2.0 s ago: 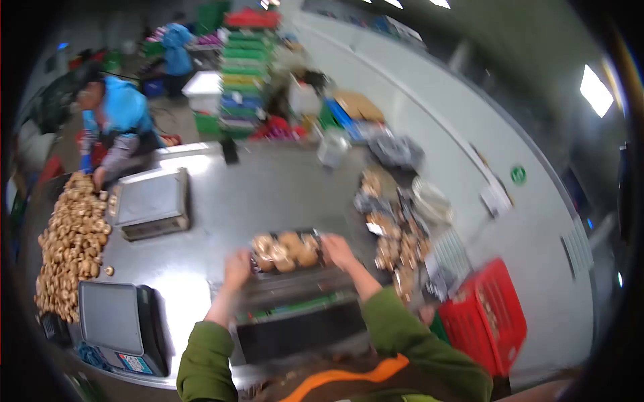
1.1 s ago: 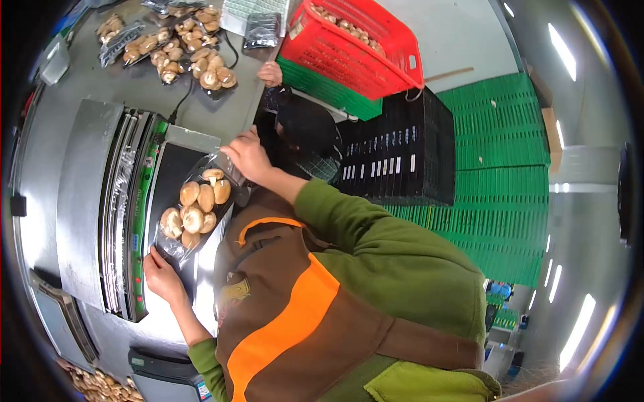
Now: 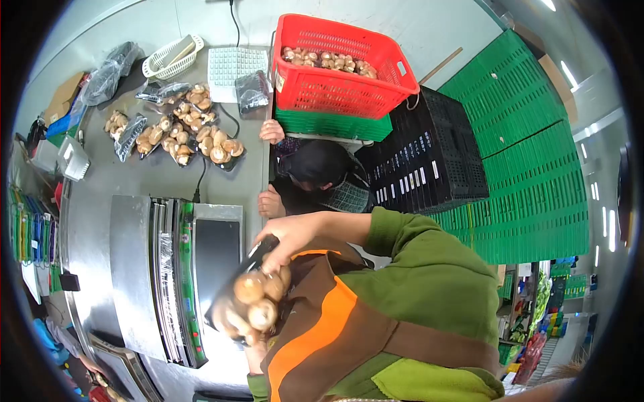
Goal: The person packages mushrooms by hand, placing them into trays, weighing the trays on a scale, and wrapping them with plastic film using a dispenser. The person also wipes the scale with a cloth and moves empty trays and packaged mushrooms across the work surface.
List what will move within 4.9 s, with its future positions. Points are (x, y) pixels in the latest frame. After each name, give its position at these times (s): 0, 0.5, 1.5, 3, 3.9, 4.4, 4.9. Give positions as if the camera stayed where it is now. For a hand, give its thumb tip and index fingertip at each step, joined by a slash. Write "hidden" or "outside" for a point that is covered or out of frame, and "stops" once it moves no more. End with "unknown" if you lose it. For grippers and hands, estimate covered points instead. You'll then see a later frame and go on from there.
film-wrapped tray of mushrooms: (252, 296) (219, 147) (219, 147) hidden hidden hidden hidden
left hand: (245, 309)/(251, 301) (243, 276)/(250, 272) (299, 354)/(300, 349) outside outside outside outside
right hand: (273, 271)/(262, 260) (219, 207)/(216, 222) (286, 362)/(289, 355) outside outside outside outside

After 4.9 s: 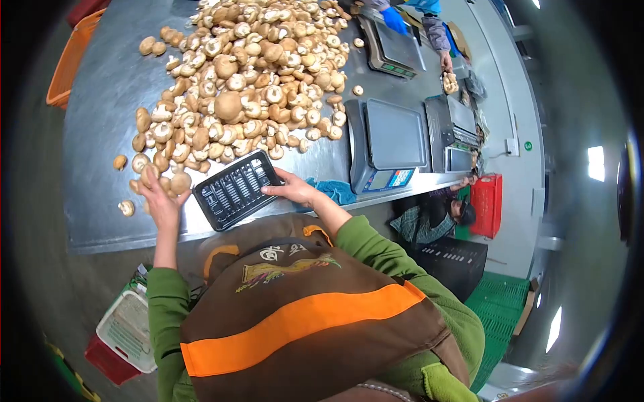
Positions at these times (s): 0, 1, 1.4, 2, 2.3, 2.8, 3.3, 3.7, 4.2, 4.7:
stack of black plastic trays: (238, 190) (205, 200) (203, 197) (198, 198) stops
black plastic tray: hidden hidden hidden (320, 176) (311, 171) (294, 139) (296, 134) (351, 125) (400, 130) (399, 131)
large round brown mushroom: hidden hidden hidden hidden hidden hidden (280, 121) (343, 124) (414, 136) (399, 129)
left hand: (185, 193)/(147, 167) (169, 168)/(157, 135) (169, 167)/(157, 134) (148, 132)/(138, 128) (273, 146)/(279, 144) (261, 114)/(259, 120) (296, 110)/(281, 105) (359, 122)/(352, 97) (419, 139)/(421, 120) (407, 122)/(400, 109)
right hand: (264, 191)/(263, 172) (245, 190)/(256, 189) (247, 189)/(256, 191) (355, 166)/(354, 167) (344, 160)/(342, 171) (329, 124)/(323, 127) (327, 125)/(322, 124) (379, 128)/(372, 125) (413, 135)/(413, 132) (428, 145)/(427, 142)

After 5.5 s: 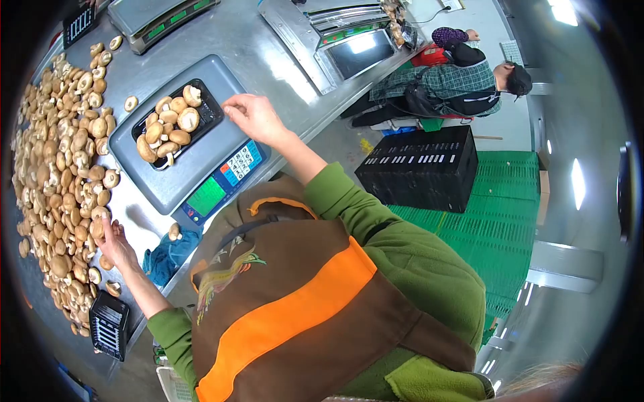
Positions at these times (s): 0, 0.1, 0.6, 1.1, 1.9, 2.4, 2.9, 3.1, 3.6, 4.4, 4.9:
black plastic tray: (177, 124) (177, 124) (173, 122) (243, 101) (293, 113) stops
black plastic tray: hidden hidden hidden hidden hidden hidden hidden hidden hidden (83, 254) (146, 240)
left hand: (105, 216)/(100, 216) (108, 214)/(100, 217) (170, 158)/(123, 124) (245, 128)/(212, 81) (297, 128)/(277, 105) (181, 242)/(169, 229) (140, 269)/(138, 265) (132, 281)/(128, 276) (130, 281)/(128, 275) (125, 272)/(124, 271) (125, 285)/(129, 283)
right hand: (229, 110)/(227, 106) (228, 114)/(227, 109) (211, 105)/(211, 91) (285, 94)/(281, 81) (322, 102)/(319, 98) (254, 118)/(250, 114) (107, 327)/(110, 314) (106, 327)/(107, 314) (103, 321)/(104, 309) (79, 249)/(82, 239) (132, 235)/(140, 227)

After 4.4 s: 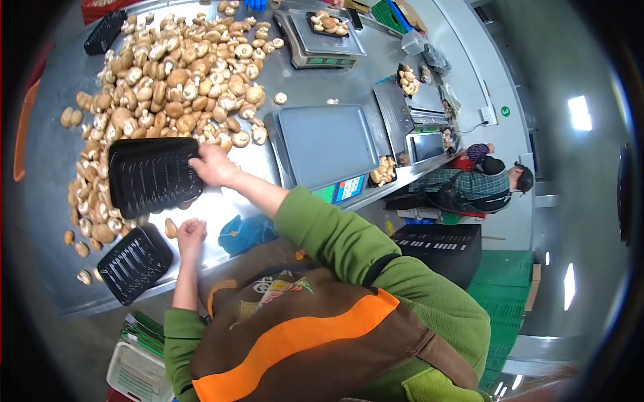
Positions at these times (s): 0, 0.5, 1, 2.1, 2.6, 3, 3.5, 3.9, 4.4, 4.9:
black plastic tray: (156, 177) (231, 208) (234, 200) (231, 153) (306, 144) (333, 146) stops
pale brown mushroom: hidden hidden hidden (261, 134) (337, 137) (339, 143) (339, 143) (345, 142) (376, 133) (381, 135)
left hand: (203, 220)/(197, 220) (190, 233)/(194, 234) (176, 174)/(186, 180) (228, 160)/(196, 136) (317, 157)/(305, 122) (263, 137)/(242, 121) (255, 144)/(242, 138) (294, 143)/(279, 139) (307, 135)/(299, 131) (314, 139)/(308, 136)
right hand: (191, 161)/(197, 158) (255, 189)/(258, 189) (263, 185)/(262, 189) (262, 141)/(257, 134) (332, 148)/(335, 142) (364, 179)/(365, 174) (362, 160)/(366, 151) (342, 144)/(343, 136) (377, 134)/(375, 129) (384, 136)/(378, 130)

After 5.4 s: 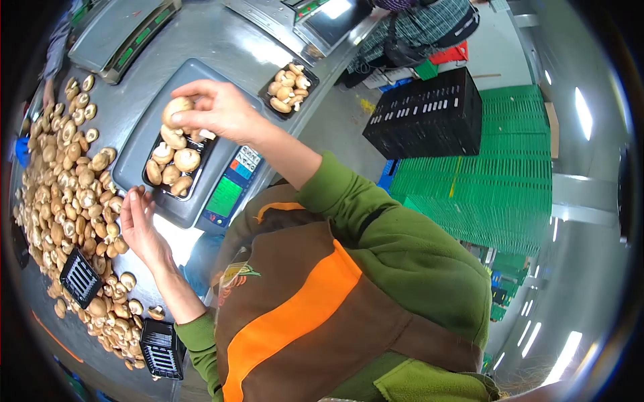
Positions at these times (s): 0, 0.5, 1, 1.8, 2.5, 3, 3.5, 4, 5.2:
black plastic tray: (180, 154) (180, 154) (175, 153) (253, 49) (254, 64) stops
black plastic tray: (80, 277) (80, 277) (80, 277) (80, 277) (80, 277) (80, 277) (97, 260) (128, 244) (137, 294)
pale brown mushroom: (178, 112) (182, 118) (179, 122) (276, 25) hidden hidden hidden hidden hidden
left hand: (132, 196)/(135, 188) (149, 190)/(148, 189) (186, 195)/(142, 182) (257, 49)/(229, 43) (234, 65)/(216, 59) (146, 280)/(141, 276) (168, 312)/(149, 313) (165, 307)/(154, 307) (160, 305)/(155, 306)
right hand: (177, 121)/(177, 99) (183, 126)/(183, 105) (180, 141)/(176, 117) (267, 27)/(272, 25) (258, 33)/(260, 31) (89, 276)/(94, 269) (109, 245)/(115, 244) (140, 234)/(153, 229) (135, 273)/(137, 276)

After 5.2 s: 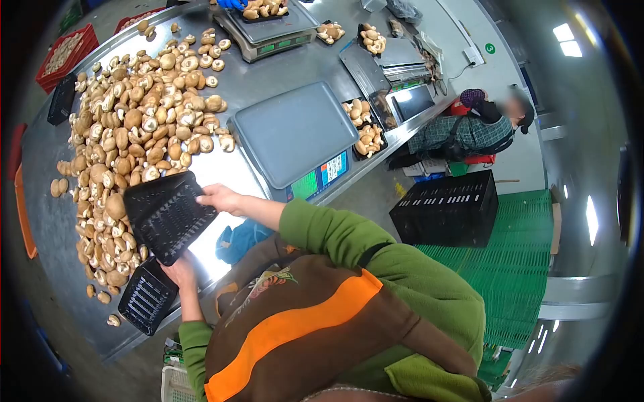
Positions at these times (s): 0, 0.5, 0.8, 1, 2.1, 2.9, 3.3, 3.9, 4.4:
black plastic tray: (176, 221) (197, 217) (223, 214) (200, 184) (202, 165) (291, 136) (289, 131) stops
black plastic tray: (153, 201) (112, 180) stops
brown mushroom: hidden hidden hidden hidden hidden hidden hidden (220, 88) (313, 116)
left hand: (181, 251)/(174, 249) (181, 240)/(177, 235) (162, 209)/(168, 204) (138, 179)/(146, 171) (200, 177)/(166, 160) (222, 107)/(214, 89) (223, 106)/(215, 92) (228, 88)/(216, 87) (323, 124)/(310, 101)
right hand: (195, 198)/(192, 204) (214, 198)/(213, 195) (241, 190)/(239, 188) (220, 164)/(221, 169) (229, 145)/(223, 138) (319, 125)/(319, 122) (345, 119)/(342, 118) (367, 116)/(363, 113) (359, 110)/(354, 108)

